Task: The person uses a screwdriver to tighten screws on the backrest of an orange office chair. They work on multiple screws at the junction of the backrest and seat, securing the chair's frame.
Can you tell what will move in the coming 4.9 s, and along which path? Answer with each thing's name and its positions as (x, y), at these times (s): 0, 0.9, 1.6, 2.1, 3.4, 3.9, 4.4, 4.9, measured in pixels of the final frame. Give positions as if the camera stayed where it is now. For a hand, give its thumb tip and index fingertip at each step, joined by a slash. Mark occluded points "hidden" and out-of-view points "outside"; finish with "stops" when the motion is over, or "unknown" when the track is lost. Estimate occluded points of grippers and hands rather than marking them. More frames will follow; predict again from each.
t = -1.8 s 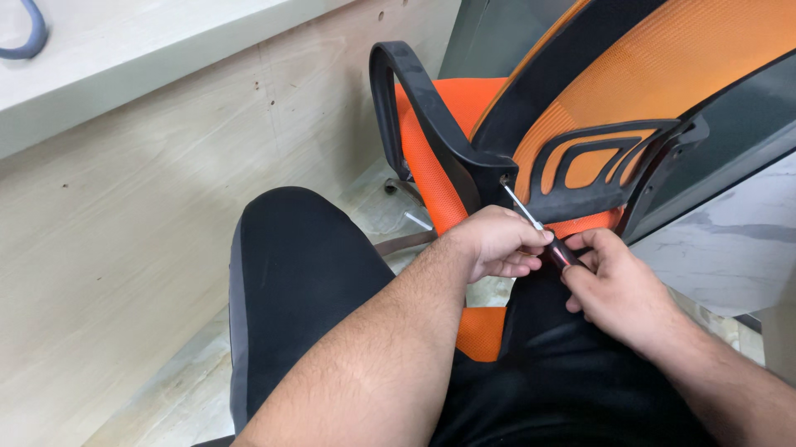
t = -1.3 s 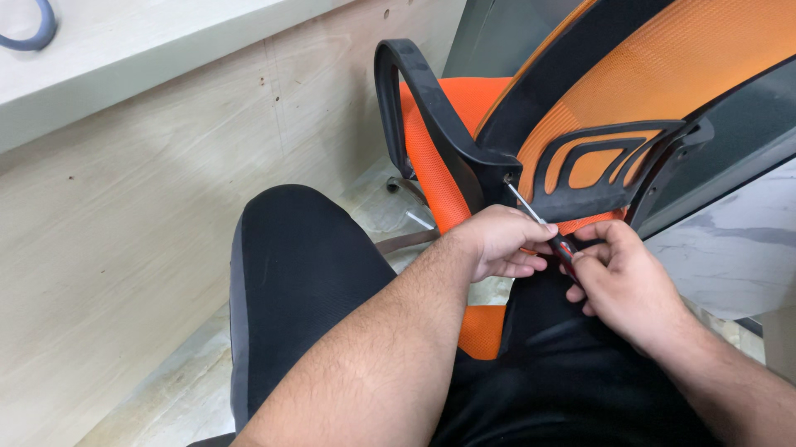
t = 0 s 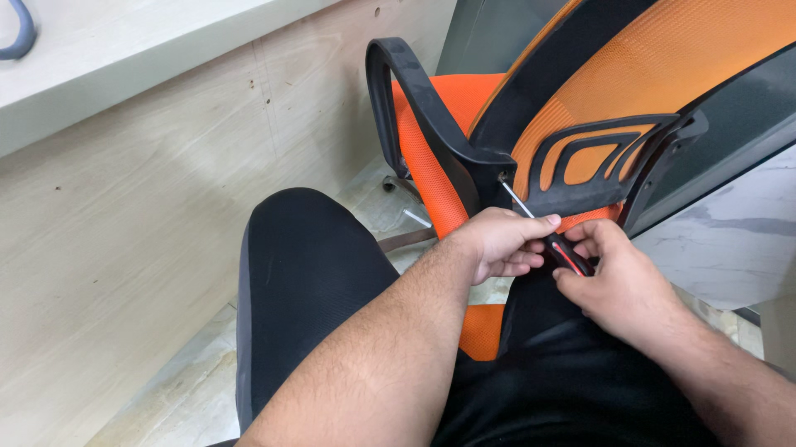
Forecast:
left hand: (557, 220)/(547, 238) (562, 219)/(554, 235) (564, 218)/(542, 240) (560, 216)/(550, 233) (551, 216)/(552, 224) stops
right hand: (559, 274)/(576, 245) (568, 243)/(567, 241) (559, 281)/(583, 243) (562, 273)/(580, 236) (578, 247)/(566, 236) (580, 239)/(569, 239) (575, 249)/(566, 242) (572, 245)/(562, 241)

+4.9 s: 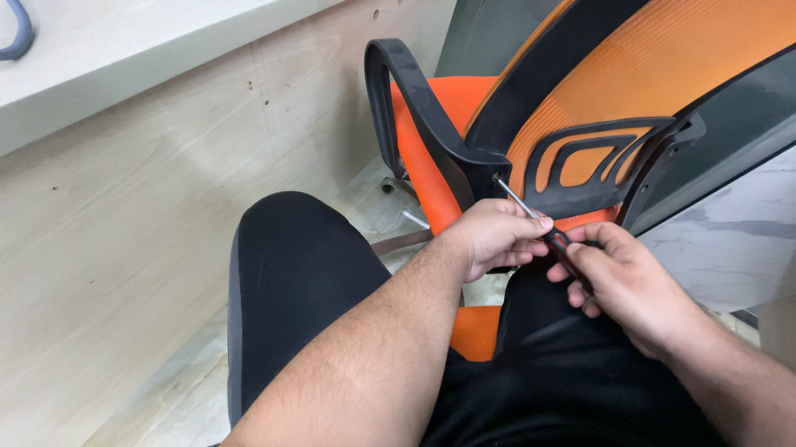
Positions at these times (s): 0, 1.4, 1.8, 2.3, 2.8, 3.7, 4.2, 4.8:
left hand: (551, 220)/(550, 225) (554, 224)/(550, 228) (556, 213)/(543, 233) (553, 206)/(538, 228) (536, 210)/(536, 218) (489, 190)/(437, 184) (495, 202)/(466, 202) (492, 216)/(453, 205)
right hand: (569, 247)/(560, 243) (578, 250)/(566, 236) (568, 263)/(586, 238) (574, 267)/(591, 240) (550, 267)/(558, 217) (561, 251)/(558, 216) (573, 251)/(567, 236) (582, 256)/(576, 243)

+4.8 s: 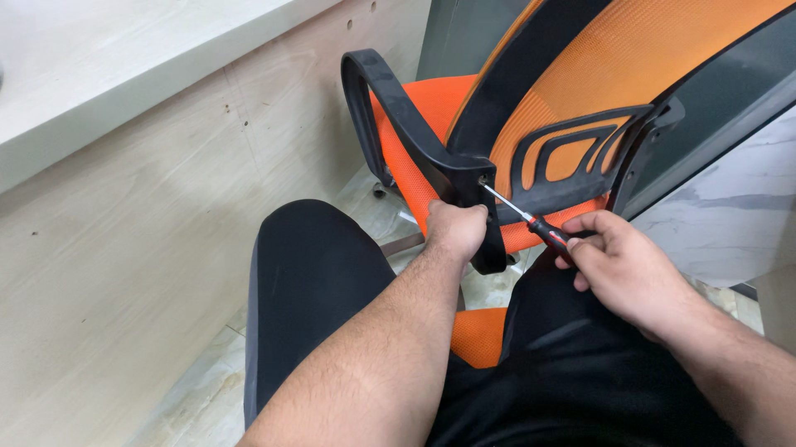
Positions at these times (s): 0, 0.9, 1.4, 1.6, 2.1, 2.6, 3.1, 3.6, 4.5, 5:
left hand: (481, 213)/(443, 205) (481, 194)/(442, 205) (529, 210)/(533, 213) (532, 203)/(527, 219) (544, 213)/(542, 223) (545, 212)/(541, 219) (539, 211)/(541, 218) (541, 206)/(538, 222) (536, 208)/(537, 215) (535, 205)/(529, 205)
right hand: (572, 245)/(565, 233) (566, 244)/(584, 234) (552, 254)/(565, 234) (551, 274)/(577, 235) (559, 273)/(575, 244) (552, 266)/(574, 228) (559, 266)/(575, 221) (557, 266)/(570, 240) (556, 243)/(546, 262) (566, 232)/(547, 249)

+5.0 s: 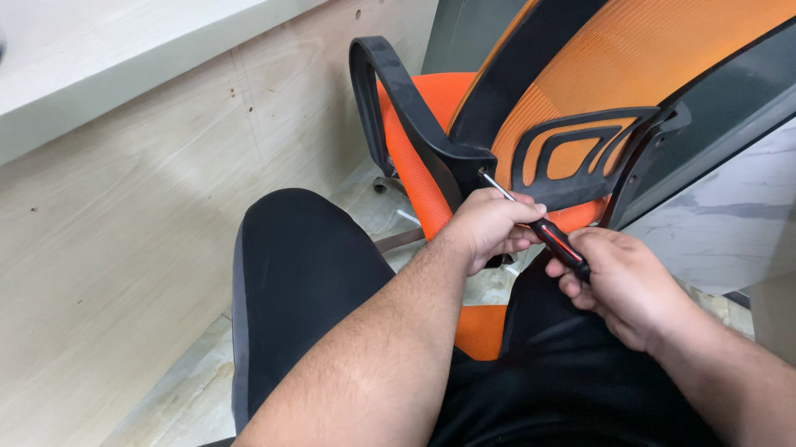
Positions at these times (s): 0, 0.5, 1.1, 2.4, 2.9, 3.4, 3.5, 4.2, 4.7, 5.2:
red and black screwdriver: (537, 225) (535, 224) (537, 224) (529, 216) (532, 212) (547, 218) (550, 222) (551, 232) stops
left hand: (541, 205)/(535, 205) (538, 201)/(541, 204) (536, 205)/(532, 206) (512, 180)/(493, 195) (496, 169)/(424, 180) (505, 177)/(436, 187) (506, 179)/(437, 191) (549, 215)/(538, 232) (564, 215)/(545, 236) (562, 220)/(556, 238)
right hand: (572, 233)/(551, 250) (565, 241)/(554, 245) (567, 243)/(555, 246) (565, 246)/(560, 234) (559, 254)/(571, 236) (571, 260)/(592, 228) (577, 256)/(597, 234) (575, 263)/(570, 247) (565, 267)/(579, 251) (570, 273)/(584, 253)

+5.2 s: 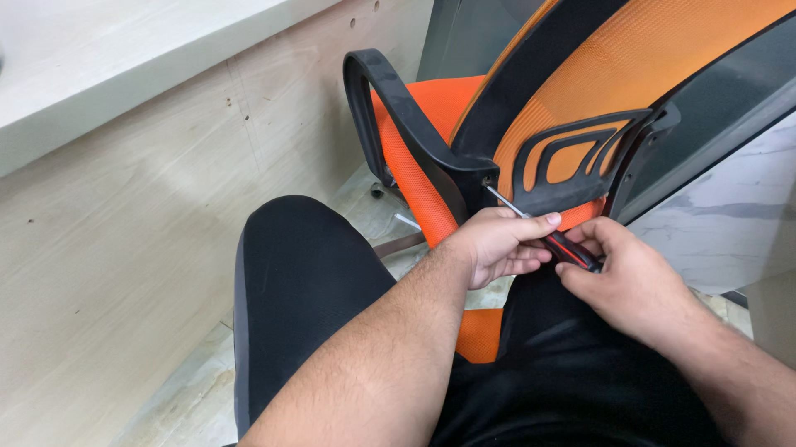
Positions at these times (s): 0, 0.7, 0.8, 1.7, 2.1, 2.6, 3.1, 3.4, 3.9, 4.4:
red and black screwdriver: (545, 235) (541, 222) (541, 223) (545, 229) (543, 228) (544, 230) (543, 231) (544, 229) (534, 224) (573, 218)
orange mesh office chair: (549, 115) (549, 115) (549, 115) (549, 115) (549, 115) (549, 115) (549, 115) (549, 115) (549, 115) (535, 100)
left hand: (555, 217)/(550, 235) (559, 221)/(563, 233) (558, 222)/(561, 230) (564, 211)/(557, 239) (560, 209)/(554, 230) (561, 211)/(558, 227) (556, 213)/(553, 229) (550, 210)/(551, 226) (516, 173)/(513, 215) (488, 201)/(460, 184)
right hand: (565, 269)/(578, 250) (576, 242)/(565, 253) (573, 230)/(558, 245) (571, 253)/(566, 250) (566, 269)/(580, 233) (560, 264)/(580, 227) (569, 266)/(588, 238) (587, 240)/(568, 238) (557, 248)/(542, 253) (591, 239)/(581, 247)

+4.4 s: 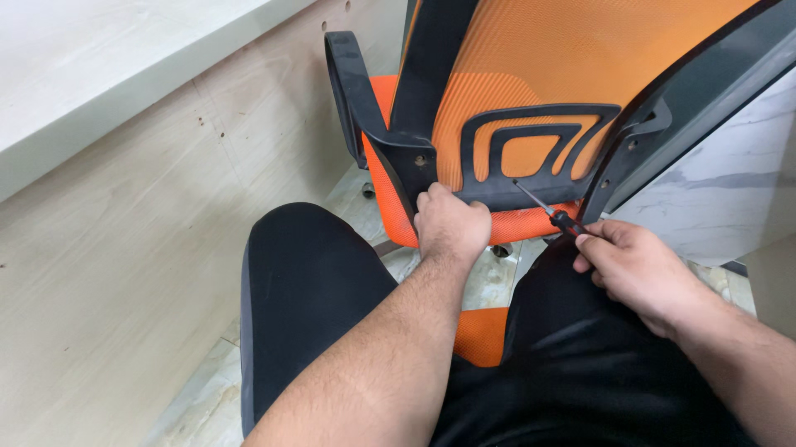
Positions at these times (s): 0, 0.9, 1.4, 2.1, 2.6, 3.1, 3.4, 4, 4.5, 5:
red and black screwdriver: (560, 219) (640, 234) (639, 230) (651, 231) (659, 229) (667, 231) (662, 230) (660, 229) (666, 230) (667, 228)
orange mesh office chair: (510, 103) (530, 120) (506, 113) (494, 113) (496, 114) (499, 114) stops
left hand: (473, 206)/(445, 189) (514, 226)/(458, 176) (521, 251)/(537, 193) (542, 222)/(535, 180) (584, 249)/(570, 177) (588, 253)/(574, 182) (579, 252)/(578, 188) (571, 248)/(563, 201) (574, 258)/(572, 191) (570, 260)/(580, 195)
right hand: (579, 239)/(569, 247) (658, 255)/(648, 230) (658, 249)/(647, 228) (675, 255)/(663, 232) (679, 255)/(668, 228) (683, 253)/(681, 231) (683, 253)/(675, 229) (681, 254)/(673, 230) (691, 255)/(678, 232) (692, 256)/(679, 232)

